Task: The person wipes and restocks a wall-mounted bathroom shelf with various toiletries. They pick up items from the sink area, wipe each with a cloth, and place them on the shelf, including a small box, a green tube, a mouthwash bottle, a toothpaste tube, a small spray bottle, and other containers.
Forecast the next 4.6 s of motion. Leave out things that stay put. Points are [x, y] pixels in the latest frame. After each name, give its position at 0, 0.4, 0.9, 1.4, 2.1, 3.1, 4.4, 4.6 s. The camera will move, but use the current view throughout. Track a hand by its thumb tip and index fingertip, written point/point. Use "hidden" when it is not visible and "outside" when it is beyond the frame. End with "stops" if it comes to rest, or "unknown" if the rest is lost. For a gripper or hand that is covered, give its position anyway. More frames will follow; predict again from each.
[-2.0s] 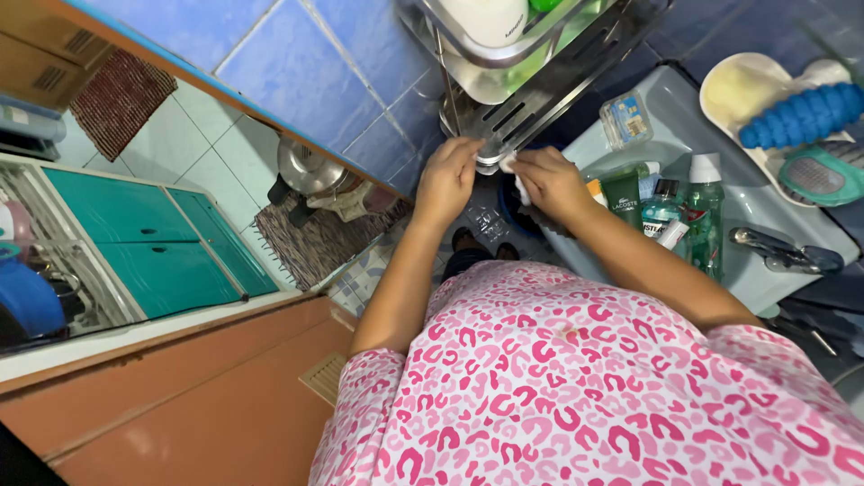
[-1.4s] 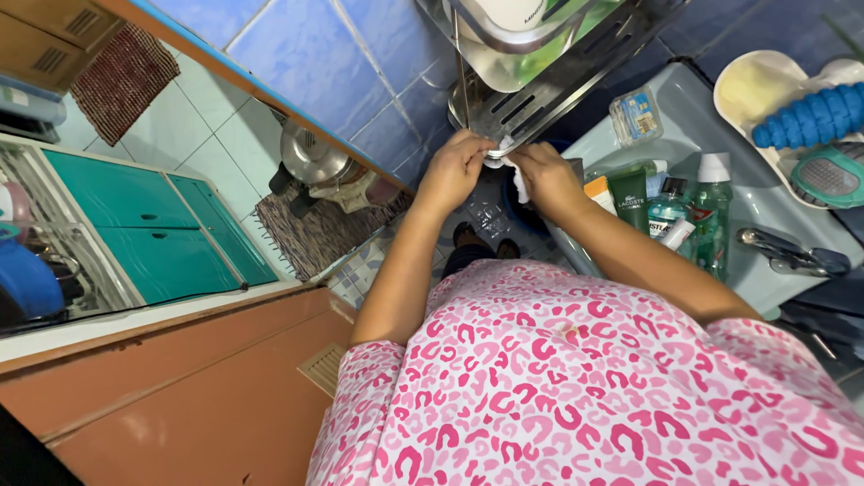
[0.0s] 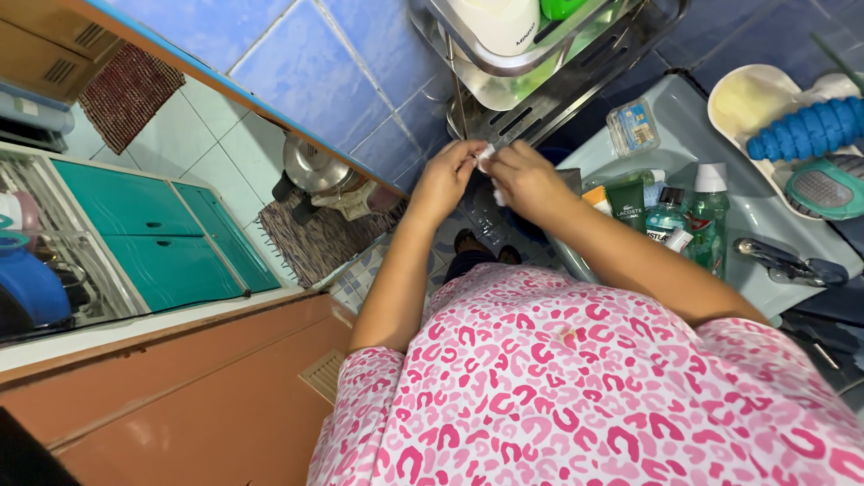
crumpled white tissue: [489, 162] [487, 159] [494, 160] [589, 111] [659, 46] [619, 59] [562, 126] [541, 136]
left hand: [475, 160]/[482, 143] [474, 162]/[483, 145] [474, 159]/[489, 139] [544, 146]/[548, 116] [543, 143]/[548, 121] [544, 146]/[549, 123] [540, 146]/[536, 127] [532, 144]/[525, 127]
right hand: [498, 184]/[483, 165] [501, 189]/[482, 165] [503, 178]/[492, 165] [598, 99]/[590, 92] [684, 18]/[680, 12] outside [584, 128]/[594, 114] [551, 154]/[547, 130]

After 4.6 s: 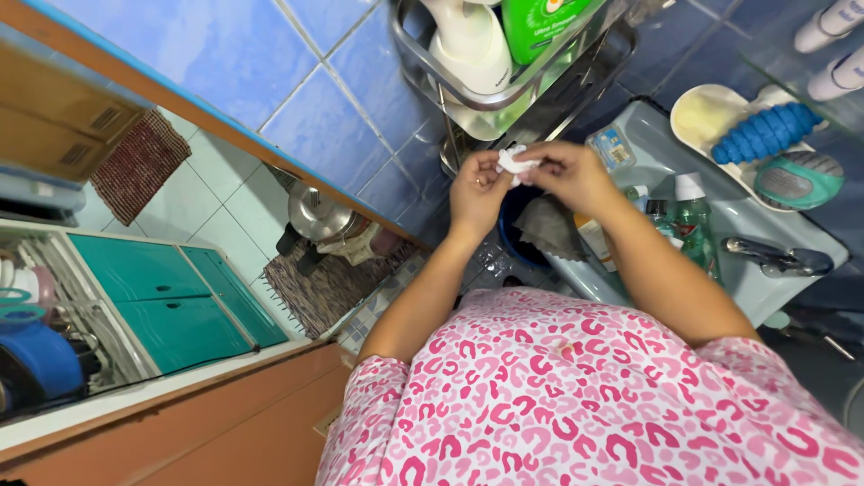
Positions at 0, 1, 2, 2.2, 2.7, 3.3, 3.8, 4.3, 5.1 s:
crumpled white tissue: [517, 162] hidden hidden [497, 172] [553, 138] [621, 268] [667, 303] [686, 312] [686, 312]
gray cloth: [549, 227] [549, 227] [549, 227] [549, 227] [549, 227] [604, 231] [601, 243] [637, 284] [670, 304]
left hand: [510, 170]/[502, 156] [493, 194]/[492, 188] [487, 194]/[489, 187] [488, 191]/[487, 185] [491, 192]/[491, 166] [573, 257]/[591, 234] [570, 254]/[571, 249] [626, 220]/[625, 217] [617, 283]/[605, 278]
right hand: [528, 178]/[522, 157] [498, 121]/[492, 115] [512, 112]/[502, 103] [503, 166]/[495, 166] [563, 147]/[564, 128] [651, 286]/[659, 274] [700, 330]/[695, 318] [657, 296]/[682, 274] [681, 266]/[677, 266]

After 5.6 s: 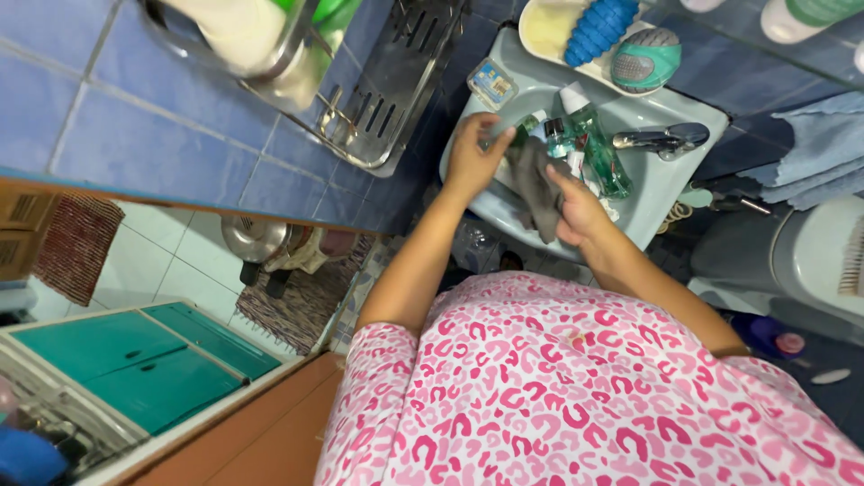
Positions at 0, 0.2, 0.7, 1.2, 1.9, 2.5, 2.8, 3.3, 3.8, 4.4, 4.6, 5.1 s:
gray cloth: [535, 182] [556, 160] [544, 148] [431, 106] [401, 154] [395, 159] [452, 164] [415, 161] [393, 154] [392, 141] [401, 135] [406, 138]
small clear box with blue label: [491, 84] [491, 84] [500, 92] [471, 157] [464, 147] [463, 146] [461, 159] [444, 144] [439, 136] [451, 175] [452, 169] [435, 156]
left hand: [511, 138]/[494, 119] [506, 124]/[468, 65] [505, 107]/[472, 54] [464, 175]/[426, 112] [386, 143]/[448, 146] [387, 143]/[421, 133] [404, 151]/[408, 132] [384, 137]/[407, 110] [391, 136]/[419, 113] [406, 141]/[440, 133] [406, 143]/[432, 128] [388, 133]/[424, 131]
right hand: [553, 169]/[531, 167] [564, 159]/[557, 151] [546, 153]/[562, 132] [479, 154]/[450, 138] [446, 204]/[410, 186] [444, 199]/[409, 184] [472, 150]/[459, 120] [449, 194]/[417, 170] [435, 203]/[398, 188] [443, 176]/[400, 158] [447, 182]/[402, 147] [446, 184]/[408, 156]

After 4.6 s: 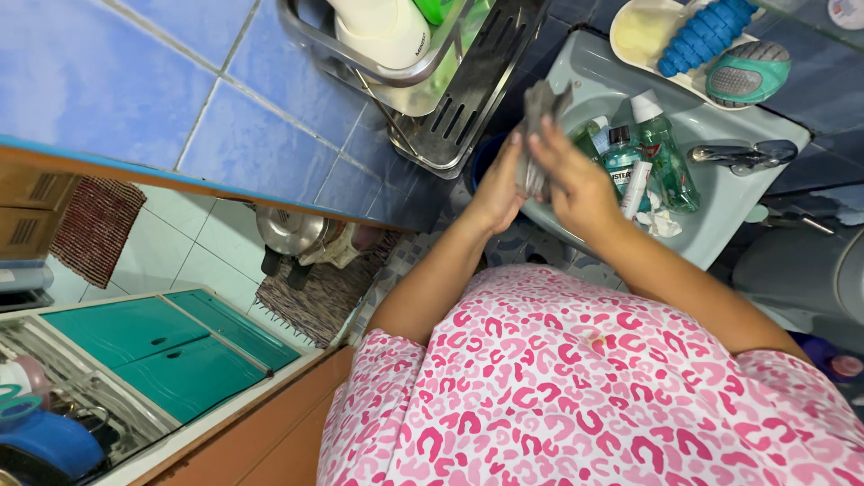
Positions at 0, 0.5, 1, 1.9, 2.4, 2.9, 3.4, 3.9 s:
gray cloth: [543, 128] [544, 132] [539, 140] [559, 167] [476, 131] [547, 140] [634, 151] [669, 189]
small clear box with blue label: [524, 167] [514, 153] [513, 146] [500, 127] [430, 126] [434, 130] [427, 138] [427, 138]
dark green Lacoste tube: [586, 144] [586, 144] [586, 144] [586, 144] [586, 144] [586, 144] [586, 144] [602, 162]
left hand: [513, 137]/[534, 125] [502, 126]/[538, 126] [496, 135]/[527, 127] [490, 142]/[460, 102] [449, 191]/[455, 169] [447, 189]/[461, 172] [537, 170]/[537, 153] [591, 168]/[585, 123]
right hand: [563, 180]/[531, 141] [559, 182]/[531, 151] [557, 188]/[528, 159] [521, 141]/[536, 121] [422, 119]/[420, 94] [435, 131]/[432, 94] [656, 114]/[643, 99] [712, 161]/[699, 158]

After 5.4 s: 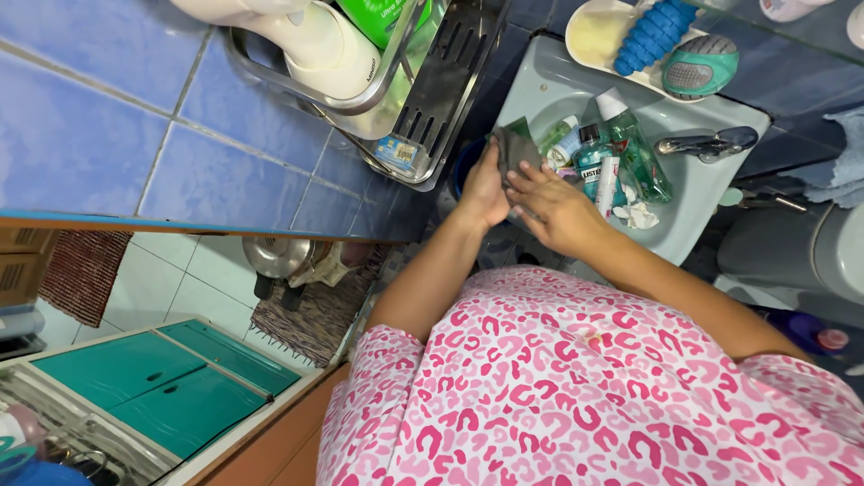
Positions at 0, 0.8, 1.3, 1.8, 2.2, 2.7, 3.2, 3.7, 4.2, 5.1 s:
gray cloth: [518, 162] [511, 140] [526, 214] [507, 189] [501, 167] [494, 180] [498, 198] [531, 239] [544, 226] [551, 193]
dark green Lacoste tube: [517, 146] [520, 192] [508, 152] [511, 172] [511, 186] [503, 190] [499, 178] [496, 147] [528, 122] [456, 49]
left hand: [491, 137]/[524, 138] [489, 131]/[521, 127] [477, 118]/[484, 102] [488, 130]/[525, 116] [493, 132]/[538, 137] [479, 141]/[522, 129] [476, 136]/[509, 138] [467, 123]/[476, 111] [537, 164]/[517, 117] [467, 76]/[448, 48]
right hand: [519, 210]/[511, 192] [527, 189]/[512, 170] [537, 185]/[523, 159] [528, 177]/[517, 131] [522, 158]/[516, 116] [510, 175]/[496, 143] [518, 187]/[498, 168] [507, 201]/[509, 173] [527, 181]/[522, 161] [544, 148]/[534, 144]

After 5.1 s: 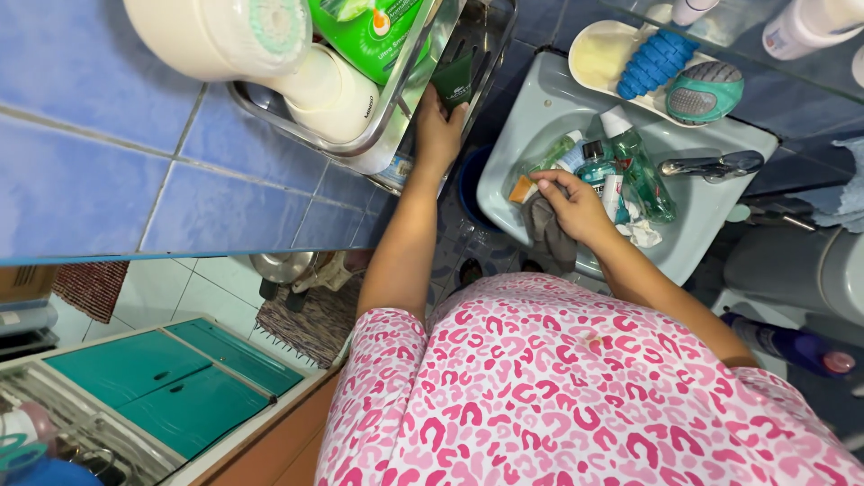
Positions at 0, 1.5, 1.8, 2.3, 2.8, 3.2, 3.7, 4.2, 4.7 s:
gray cloth: [548, 229] [667, 256] [666, 253] [658, 230] [549, 197] [552, 155] [554, 145] [570, 118] [528, 181]
green Colgate mouthwash bottle with white cap: [637, 166] [643, 153] [644, 153] [611, 178] [553, 165] [554, 174] [553, 167] [550, 192] [525, 142]
left hand: [465, 106]/[445, 77] [568, 206]/[582, 184] [562, 209]/[577, 189] [597, 214]/[580, 168] [529, 180]/[550, 171] [528, 177]/[557, 171] [520, 170]/[549, 162] [553, 220]/[544, 161] [504, 159]/[508, 134]
right hand: [542, 184]/[531, 178] [648, 206]/[684, 185] [657, 196]/[680, 175] [636, 212]/[655, 188] [541, 250]/[539, 209] [555, 210]/[549, 175] [553, 199]/[554, 161] [572, 149]/[576, 109] [533, 230]/[527, 193]

